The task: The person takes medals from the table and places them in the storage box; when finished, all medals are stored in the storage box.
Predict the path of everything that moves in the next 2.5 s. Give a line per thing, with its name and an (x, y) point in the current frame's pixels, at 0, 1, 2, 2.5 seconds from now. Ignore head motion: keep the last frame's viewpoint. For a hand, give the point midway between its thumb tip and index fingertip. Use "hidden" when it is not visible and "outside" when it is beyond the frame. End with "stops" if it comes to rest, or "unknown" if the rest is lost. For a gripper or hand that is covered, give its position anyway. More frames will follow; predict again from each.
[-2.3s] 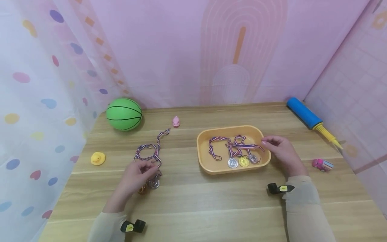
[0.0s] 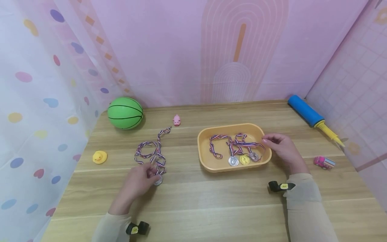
silver medal with striped ribbon: (158, 180) (163, 162) (174, 121) (185, 116)
left hand: (150, 174) (154, 156) (165, 115) (177, 110)

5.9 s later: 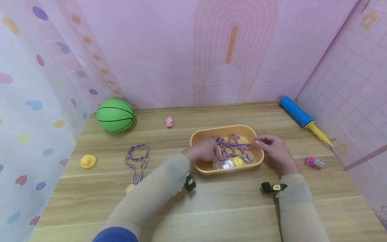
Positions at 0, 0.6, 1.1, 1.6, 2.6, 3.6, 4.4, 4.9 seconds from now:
left hand: (207, 161) (207, 160) (197, 149) (152, 155) (127, 182) stops

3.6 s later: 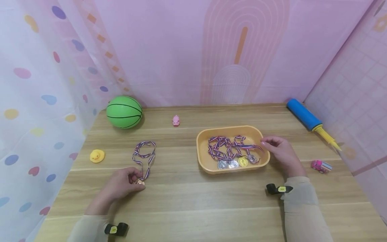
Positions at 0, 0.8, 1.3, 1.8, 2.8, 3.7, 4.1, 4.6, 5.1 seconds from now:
bronze medal with striped ribbon: (140, 184) (139, 187) (140, 186) (145, 181) (146, 183) (152, 178) (156, 155) (169, 129) (203, 115)
left hand: (136, 181) (135, 179) (136, 179) (137, 175) (142, 183) (146, 171) (150, 146) (163, 120) (198, 104)

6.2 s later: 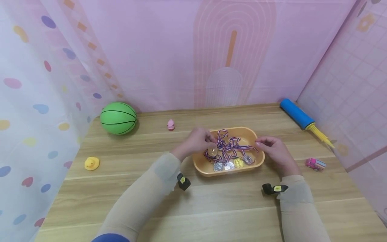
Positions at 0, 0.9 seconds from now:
bronze medal with striped ribbon: (212, 152) (209, 164)
left hand: (207, 146) (202, 159)

